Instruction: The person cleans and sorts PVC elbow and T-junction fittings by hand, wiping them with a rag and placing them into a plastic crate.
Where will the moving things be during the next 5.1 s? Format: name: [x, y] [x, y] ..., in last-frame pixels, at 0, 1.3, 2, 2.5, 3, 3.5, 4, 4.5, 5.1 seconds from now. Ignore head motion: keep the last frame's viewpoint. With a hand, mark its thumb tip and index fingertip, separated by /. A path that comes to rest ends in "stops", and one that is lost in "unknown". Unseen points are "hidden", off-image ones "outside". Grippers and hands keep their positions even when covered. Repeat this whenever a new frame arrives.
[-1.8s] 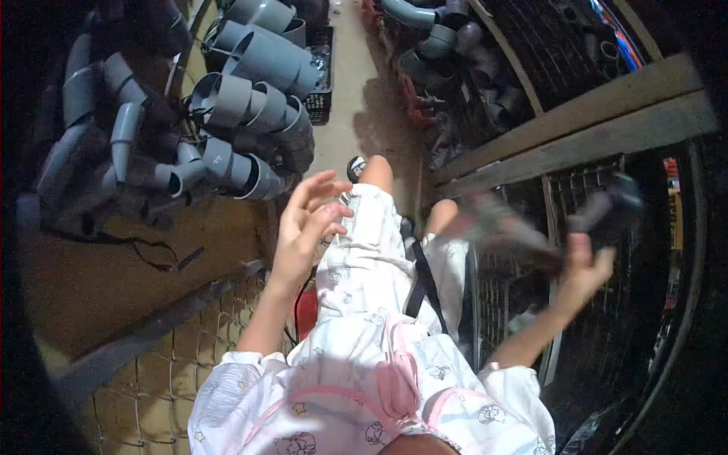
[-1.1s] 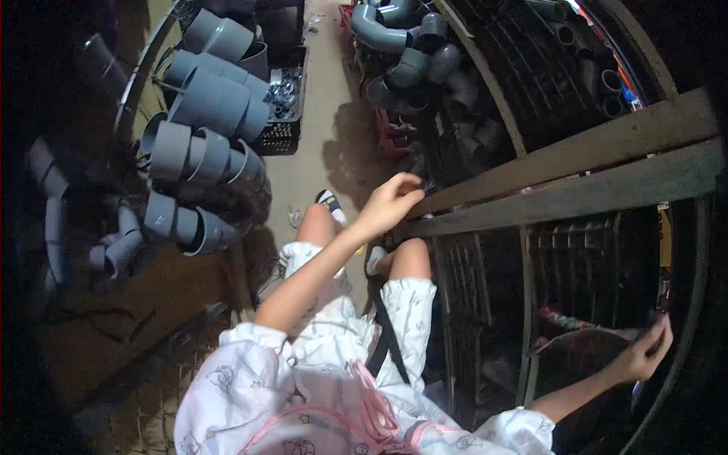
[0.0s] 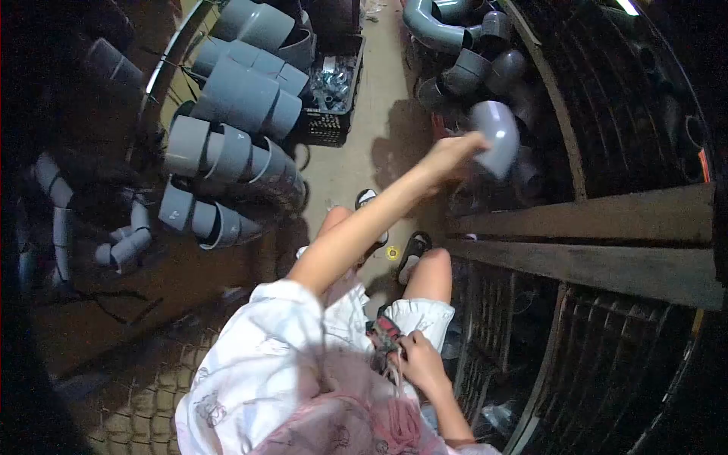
green and red patterned rag: [387, 339] [276, 256] [184, 322] [235, 320] [213, 376] [227, 331] [263, 101] [365, 178] [431, 244]
large gray PVC elbow: [495, 139] [246, 315] [211, 301] [244, 292] [225, 338] [259, 352] [257, 118] [253, 121] [257, 292]
left hand: [483, 141]/[485, 147] [195, 329]/[232, 279] [182, 281]/[204, 266] [192, 270]/[239, 244] [172, 317]/[243, 297] [255, 367]/[264, 305] [240, 57]/[291, 32] [241, 129]/[289, 12] [222, 331]/[283, 133]
right hand: [393, 356]/[401, 340] [300, 312]/[301, 232] [207, 341]/[178, 316] [229, 326]/[235, 299] [192, 361]/[198, 348] [207, 328]/[228, 312] [302, 27]/[302, 12] [461, 53]/[414, 5] [426, 122]/[361, 45]

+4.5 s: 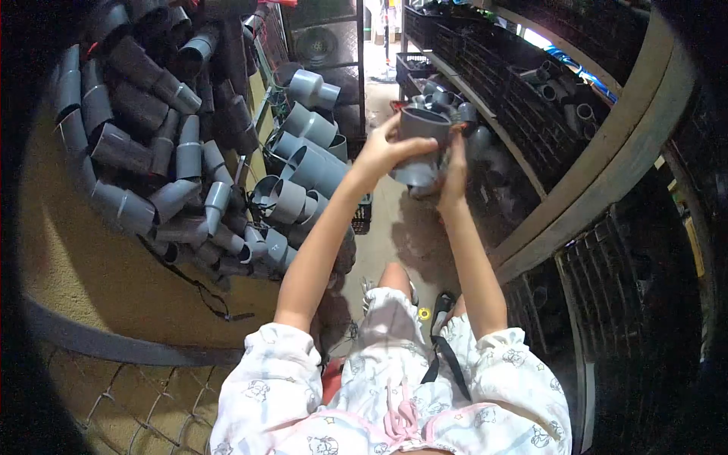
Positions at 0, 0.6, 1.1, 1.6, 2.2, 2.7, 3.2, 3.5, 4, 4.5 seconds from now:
green and red patterned rag: [438, 176] [465, 195] [437, 164] [432, 182] [432, 141] [471, 149] [425, 215] [432, 209] [435, 254] [428, 228]
large gray PVC elbow: [420, 148] [434, 176] [425, 141] [421, 138] [403, 154] [424, 177] [420, 172] [406, 200] [406, 233] [387, 211]
left hand: [429, 144]/[422, 124] [434, 173]/[436, 146] [422, 142]/[429, 135] [421, 132]/[419, 127] [415, 154]/[403, 144] [400, 142]/[419, 151] [415, 159]/[407, 146] [406, 186]/[417, 191] [409, 256]/[405, 216] [361, 220]/[378, 191]
right hand: [459, 132]/[442, 121] [455, 151]/[430, 135] [461, 114]/[439, 112] [472, 145]/[444, 136] [436, 158]/[433, 133] [455, 175]/[458, 147] [456, 161]/[455, 140] [440, 149]/[422, 143] [398, 192]/[400, 199] [430, 178]/[404, 169]

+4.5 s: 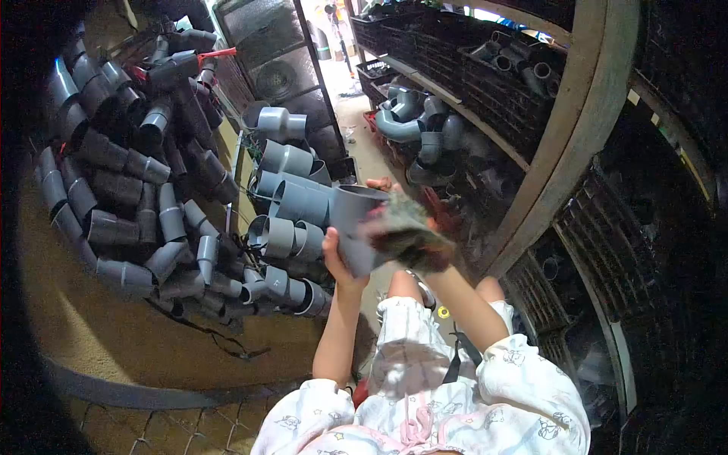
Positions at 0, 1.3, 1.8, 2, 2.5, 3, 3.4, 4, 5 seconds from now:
green and red patterned rag: [407, 232] [437, 251] [379, 271] [407, 263] [398, 260] [366, 258] [382, 265] [363, 269] [360, 247]
large gray PVC elbow: [357, 227] [380, 230] [358, 220] [370, 225] [358, 232] [352, 227] [360, 228] [342, 244] [336, 229]
left hand: [333, 242]/[346, 210] [347, 232]/[364, 205] [327, 209]/[357, 199] [334, 213]/[356, 202] [367, 236]/[355, 212] [363, 231]/[365, 222] [334, 226]/[362, 215] [340, 253]/[354, 222] [323, 235]/[338, 220]
right hand: [396, 184]/[370, 182] [424, 161]/[389, 147] [391, 222]/[388, 191] [400, 212]/[387, 193] [389, 223]/[382, 211] [379, 235]/[370, 210] [391, 222]/[383, 198] [377, 246]/[362, 219] [362, 203]/[351, 189]

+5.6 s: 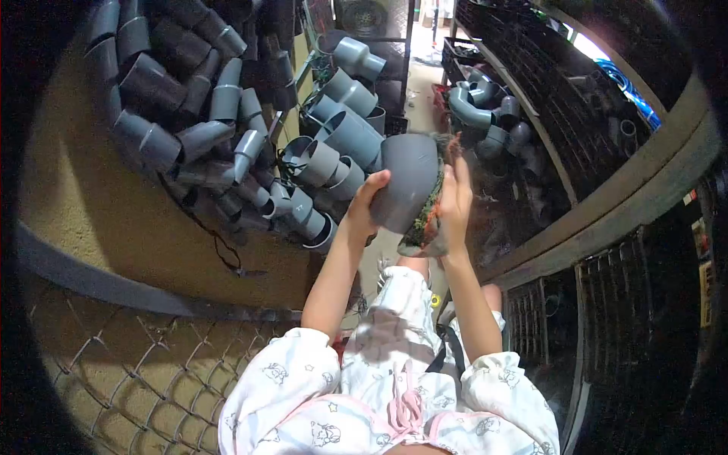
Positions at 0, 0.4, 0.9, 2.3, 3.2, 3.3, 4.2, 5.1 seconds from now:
green and red patterned rag: [430, 216] [406, 216] [393, 229] [418, 217] [413, 208] [417, 203] [470, 175] [423, 189]
large gray PVC elbow: [405, 182] [394, 181] [386, 183] [395, 199] [384, 210] [387, 200] [391, 192] [396, 218]
left hand: [379, 170]/[407, 172] [379, 181]/[401, 174] [379, 190]/[395, 171] [390, 201]/[397, 180] [376, 194]/[392, 184] [374, 177]/[390, 174] [397, 218]/[365, 162] [406, 251]/[390, 174]
right hand: [448, 167]/[447, 145] [425, 169]/[421, 136] [419, 173]/[414, 135] [439, 161]/[430, 144] [426, 157]/[412, 155] [440, 157]/[426, 155] [506, 159]/[497, 144] [441, 173]/[425, 172]

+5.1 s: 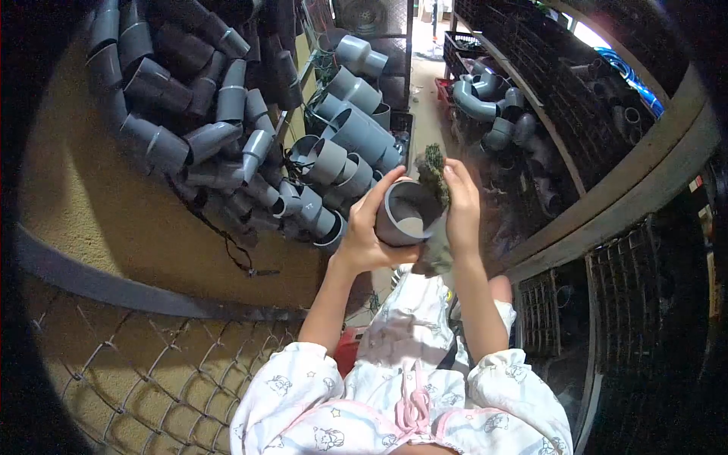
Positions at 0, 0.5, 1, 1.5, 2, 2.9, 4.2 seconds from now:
green and red patterned rag: [432, 182] [423, 268] [473, 219] [516, 216] [539, 195] [501, 73] outside
large gray PVC elbow: [407, 212] [408, 222] [435, 217] [509, 177] [551, 180] hidden hidden
left hand: [418, 244]/[400, 168] [419, 236]/[412, 161] [439, 245]/[426, 166] [517, 189]/[503, 161] [535, 161]/[522, 148] [470, 46]/[464, 52] outside
right hand: [450, 166]/[434, 165] [420, 210]/[419, 196] [485, 190]/[480, 188] [503, 202]/[509, 190] [560, 174]/[554, 190] [517, 66]/[509, 67] outside

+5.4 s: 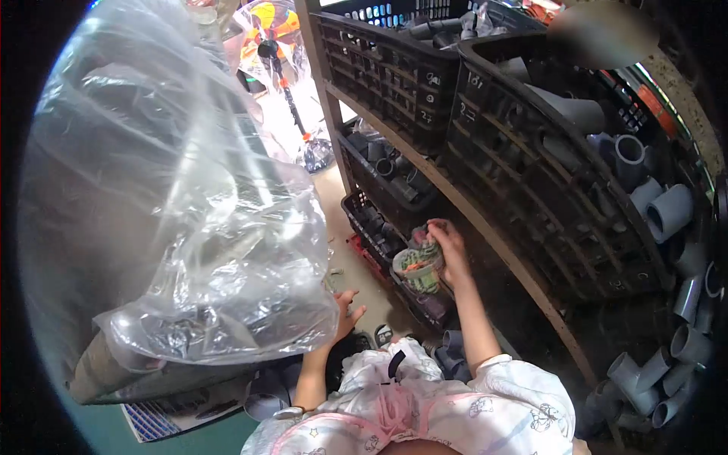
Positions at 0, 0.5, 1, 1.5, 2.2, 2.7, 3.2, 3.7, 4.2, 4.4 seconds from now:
green and red patterned rag: [419, 264] [380, 287] hidden hidden [402, 212] [410, 207] [396, 174] [385, 188] [404, 185] [408, 223]
small gray PVC fitting: [513, 71] [513, 71] [513, 71] [513, 71] [501, 42] [488, 16] [356, 184] [362, 203] [382, 188] [387, 190]
left hand: [363, 309]/[353, 291] [374, 301]/[357, 264] [342, 289]/[331, 269] [394, 88]/[392, 82] [517, 77]/[505, 62] outside [334, 174]/[347, 166] [348, 174]/[345, 176] [383, 194]/[376, 175] [386, 192]/[380, 178]
right hand: [431, 227]/[430, 224] [370, 254]/[364, 248] [362, 270]/[354, 263] [412, 172]/[407, 166] [415, 194]/[414, 183] [421, 194]/[418, 183] [416, 183]/[391, 170] [382, 213]/[380, 181] [401, 176]/[396, 187] [404, 162]/[393, 182]

